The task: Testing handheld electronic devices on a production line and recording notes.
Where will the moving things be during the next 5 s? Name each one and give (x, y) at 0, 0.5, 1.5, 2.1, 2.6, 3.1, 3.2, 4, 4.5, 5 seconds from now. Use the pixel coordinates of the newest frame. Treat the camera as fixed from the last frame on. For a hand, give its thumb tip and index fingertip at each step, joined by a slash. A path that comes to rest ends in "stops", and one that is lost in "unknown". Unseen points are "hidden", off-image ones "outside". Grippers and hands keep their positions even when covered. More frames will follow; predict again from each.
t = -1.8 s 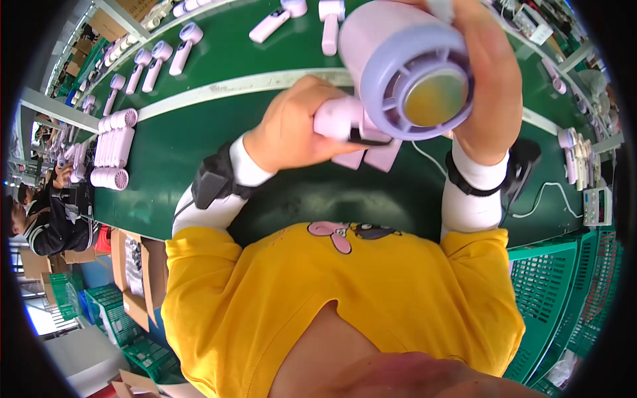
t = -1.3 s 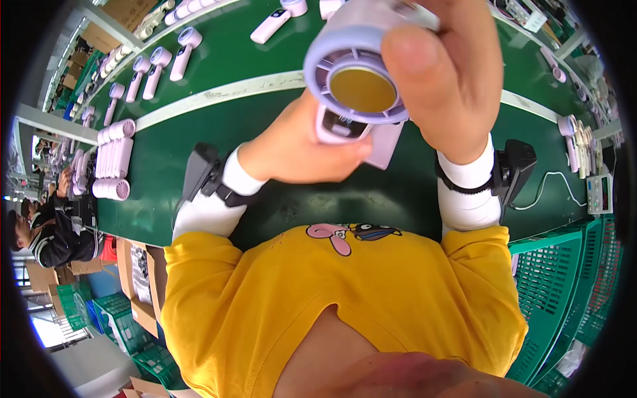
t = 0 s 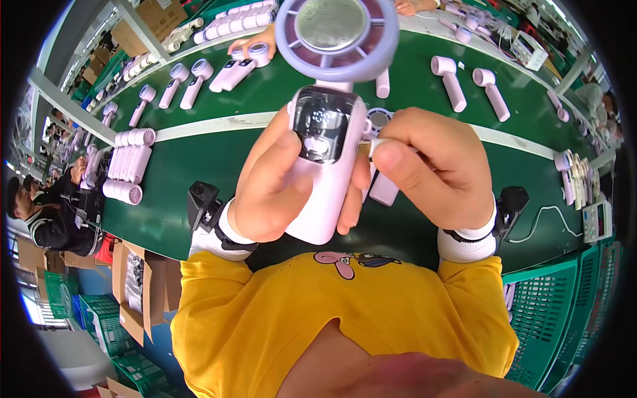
lilac handheld fan: (326, 114) (340, 140) (314, 109) (95, 236) (117, 278) (325, 55) (346, 53) stops
lilac handheld fan: (359, 151) (359, 151) (359, 151) (359, 151) (359, 151) (359, 151) (359, 151) (368, 129) (378, 141) (127, 286)
white USB charging cable: (376, 147) (400, 194) (371, 181) (423, 141) (444, 142) (478, 147) (478, 145) (413, 173) (394, 189) (413, 148)
left hand: (307, 154)/(344, 110) (316, 180)/(356, 118) (319, 159)/(325, 105) (157, 346)/(109, 300) (229, 237)/(186, 192) (325, 71)/(320, 64) (326, 71)/(318, 63) (357, 179)/(348, 133) (363, 178)/(366, 125) (137, 327)/(89, 283)
right hand: (385, 159)/(382, 165) (390, 161)/(409, 173) (346, 135)/(356, 144) (514, 69)/(495, 55) (591, 117)/(570, 89) unknown

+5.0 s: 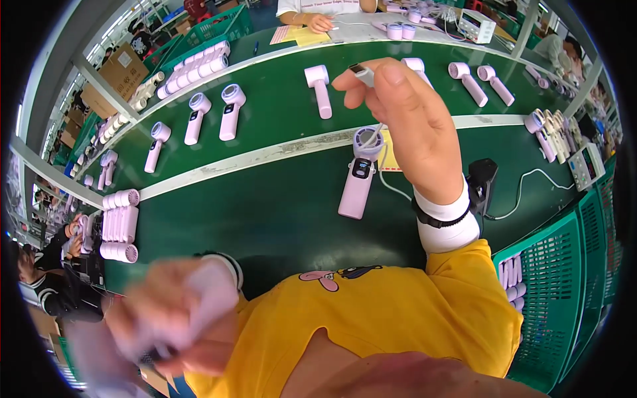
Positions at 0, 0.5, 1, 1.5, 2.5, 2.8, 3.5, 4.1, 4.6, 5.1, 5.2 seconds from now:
lilac handheld fan: (149, 333) (120, 240) (238, 176) (262, 172) (100, 198) (116, 184) (313, 95) (288, 92) stops
lilac handheld fan: (360, 173) (360, 173) (360, 173) (360, 173) (360, 173) (360, 173) (360, 173) (309, 160) (214, 170) (255, 199) (267, 178)
white USB charging cable: (382, 159) (384, 150) (327, 195) (302, 192) (330, 164) (343, 157) (413, 146) (405, 141) (314, 185) (300, 209) (297, 214)
left hand: (172, 363)/(118, 329) (152, 251)/(149, 204) (219, 198)/(241, 148) (252, 209)/(268, 137) (89, 221)/(107, 154) (158, 379)/(113, 366) (329, 106)/(327, 98) (342, 188)/(326, 178) (320, 203)/(297, 172) (302, 211)/(298, 176) (299, 224)/(296, 182)
right hand: (388, 76)/(348, 88) (442, 52)/(383, 61) (333, 136)/(321, 145) (298, 191)/(324, 201) (343, 103)/(333, 107) (453, 62)/(412, 53) (602, 135)/(572, 94) (588, 118)/(550, 89) (322, 82)/(306, 60) (314, 87)/(276, 106) (369, 143)/(317, 89)

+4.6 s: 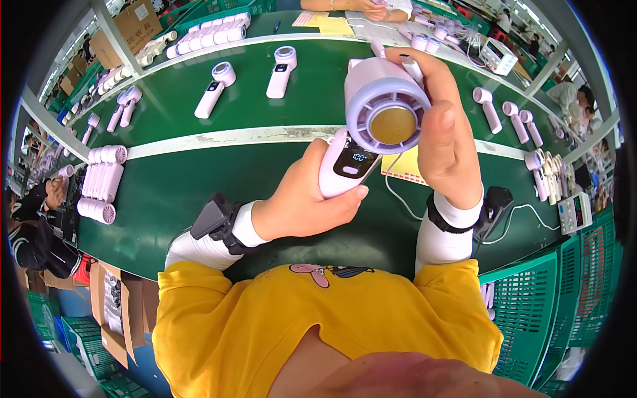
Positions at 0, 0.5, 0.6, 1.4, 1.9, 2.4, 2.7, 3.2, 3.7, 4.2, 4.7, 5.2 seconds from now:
lilac handheld fan: (363, 139) (352, 178) (355, 160) (149, 328) (189, 107) (228, 139) (220, 120) (207, 104) (75, 152) (204, 83) (226, 71) (246, 75)
lilac handheld fan: (214, 90) (214, 90) (214, 90) (214, 90) (214, 90) (214, 90) (214, 90) (214, 90) (214, 90) (214, 90) (214, 90) (237, 83)
lilac handheld fan: (281, 72) (281, 72) (281, 72) (281, 72) (281, 72) (281, 72) (281, 72) (281, 72) (281, 72) (281, 72) (345, 69) (312, 79)
white USB charging cable: (388, 177) (378, 197) (376, 201) (388, 160) (358, 174) (317, 188) (297, 145) (313, 188) (319, 147) (347, 147) (373, 183) (330, 175)
left hand: (360, 193)/(342, 158) (340, 198)/(353, 163) (340, 210)/(355, 168) (210, 364)/(142, 342) (203, 149)/(240, 107) (241, 187)/(276, 104) (266, 173)/(281, 90) (246, 162)/(244, 87) (95, 327)/(55, 278) (207, 87)/(215, 79) (240, 79)/(233, 72) (262, 102)/(269, 95)
right hand: (431, 91)/(408, 61) (429, 93)/(362, 91) (478, 160)/(431, 96) (430, 93)/(397, 97) (360, 111)/(351, 118) (315, 193)/(332, 202) (287, 153)/(303, 169) (284, 136)/(286, 141) (333, 76)/(322, 78) (408, 29)/(403, 21) (340, 76)/(349, 81) (313, 88)/(307, 89)

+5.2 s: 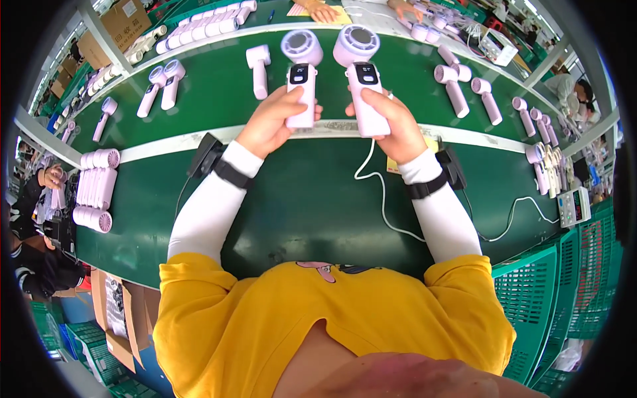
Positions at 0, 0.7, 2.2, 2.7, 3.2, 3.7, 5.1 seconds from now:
lilac handheld fan: (301, 80) (302, 157) (288, 157) (284, 172) stops
lilac handheld fan: (365, 80) (349, 140) (324, 151) (324, 172) (305, 175) stops
lilac handheld fan: (151, 92) (151, 92) (151, 92) (151, 92) (151, 92) (173, 77) (258, 178)
lilac handheld fan: (171, 84) (171, 84) (171, 84) (171, 84) (209, 67) (213, 69) (287, 184)
white USB charging cable: (378, 177) (383, 221) (347, 200) (359, 210) (354, 186) (340, 200) (364, 194)
left hand: (303, 97)/(309, 89) (308, 183)/(310, 150) (296, 166)/(292, 153) (282, 150)/(272, 151) (220, 72)/(208, 80) (214, 77)/(204, 81) (272, 205)/(266, 174)
right hand: (367, 89)/(355, 88) (347, 148)/(336, 138) (322, 155)/(314, 146) (325, 171)/(341, 164) (384, 196)/(384, 194) (346, 195)/(359, 198) (338, 197)/(328, 182)

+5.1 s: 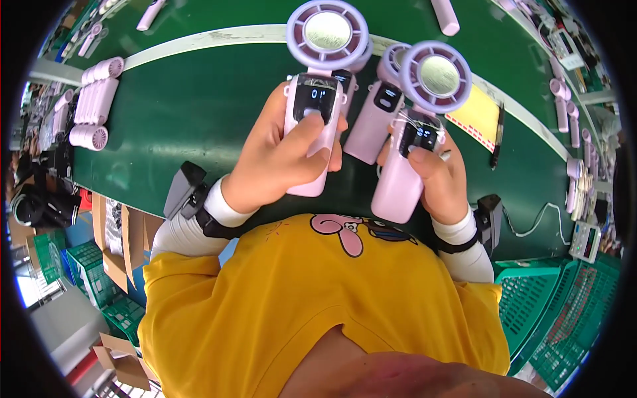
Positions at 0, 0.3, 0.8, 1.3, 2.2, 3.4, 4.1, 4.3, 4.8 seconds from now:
lilac handheld fan: (317, 98) (351, 123) (346, 121) (346, 120) (308, 95) (544, 113) (515, 76) (522, 81) (483, 71)
lilac handheld fan: (418, 132) (422, 135) (411, 138) (411, 135) (441, 115) (406, 150) stops
white USB charging cable: (445, 155) (444, 159) (433, 157) (426, 150) (437, 178) (508, 191) (522, 141) (516, 156) (545, 167)
left hand: (327, 138)/(324, 93) (349, 171)/(355, 114) (345, 173)/(354, 112) (343, 170)/(352, 111) (306, 124)/(310, 81) (417, 110)/(443, 56) (469, 146)/(472, 95) (447, 129)/(459, 88) (454, 109)/(471, 82)
right hand: (417, 150)/(399, 124) (412, 157)/(394, 125) (406, 164)/(385, 129) (403, 158)/(381, 126) (440, 117)/(429, 108) unknown

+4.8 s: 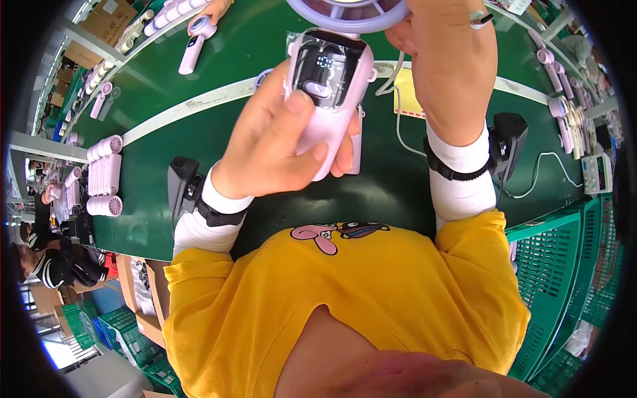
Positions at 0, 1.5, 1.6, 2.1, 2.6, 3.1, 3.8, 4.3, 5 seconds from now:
lilac handheld fan: (330, 70) (353, 59) (359, 60) (349, 113) (64, 217) (64, 277) (198, 86) (239, 79) (254, 63)
white USB charging cable: (397, 109) (395, 103) (392, 102) (390, 173) (404, 149) (414, 145) (295, 100) (282, 103) (338, 146)
left hand: (326, 110)/(350, 79) (352, 125)/(341, 97) (354, 133)/(343, 99) (357, 153)/(354, 102) (63, 294)/(47, 175) (137, 366)/(90, 294) (150, 117)/(217, 51) (218, 132)/(242, 36) (267, 129)/(234, 31)
right hand: outside outside outside outside/(323, 16) (341, 48)/(351, 12) (361, 73)/(362, 38) (314, 110)/(319, 121) (279, 114)/(309, 128) (290, 91)/(301, 101)

